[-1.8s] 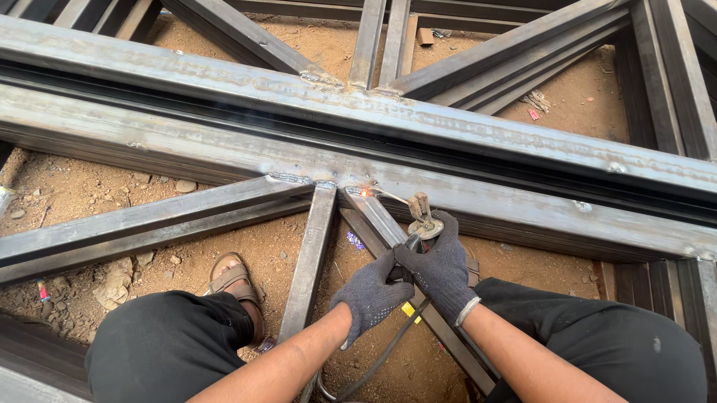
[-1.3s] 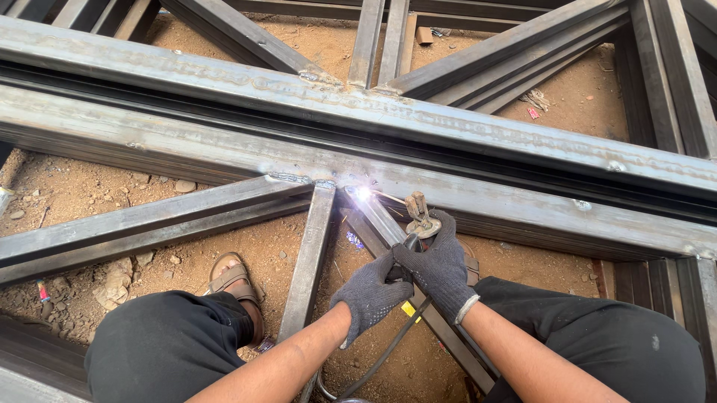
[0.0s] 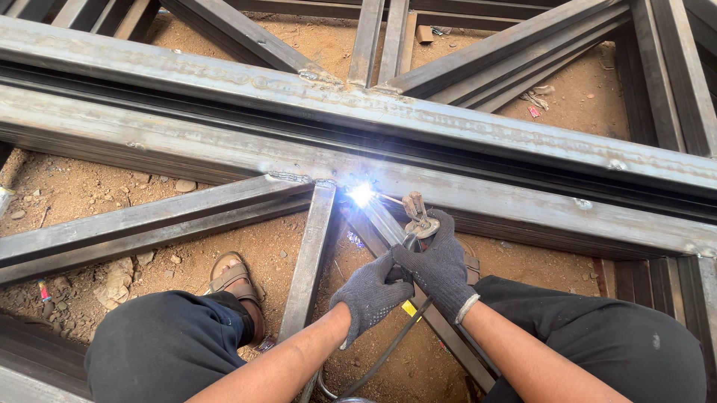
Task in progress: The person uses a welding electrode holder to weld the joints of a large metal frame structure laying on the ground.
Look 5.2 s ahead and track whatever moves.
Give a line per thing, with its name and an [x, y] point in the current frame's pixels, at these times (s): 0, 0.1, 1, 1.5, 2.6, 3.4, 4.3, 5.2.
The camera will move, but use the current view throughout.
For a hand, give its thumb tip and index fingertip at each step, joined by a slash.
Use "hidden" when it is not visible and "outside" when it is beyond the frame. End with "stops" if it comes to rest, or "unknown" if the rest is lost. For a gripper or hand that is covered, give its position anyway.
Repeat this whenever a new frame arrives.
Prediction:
right hand: [392, 252]/[429, 217] [394, 246]/[408, 225] [390, 249]/[427, 213] stops

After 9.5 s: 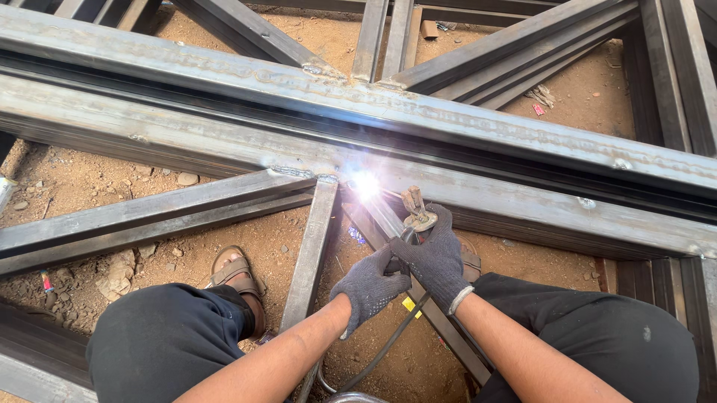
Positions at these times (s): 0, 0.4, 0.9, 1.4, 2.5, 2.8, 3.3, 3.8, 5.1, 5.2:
right hand: [388, 246]/[427, 210] [390, 244]/[429, 210] [390, 247]/[427, 212] [391, 245]/[431, 209] [390, 242]/[429, 209] [388, 244]/[425, 209] [392, 245]/[409, 235] [388, 243]/[426, 209] stops

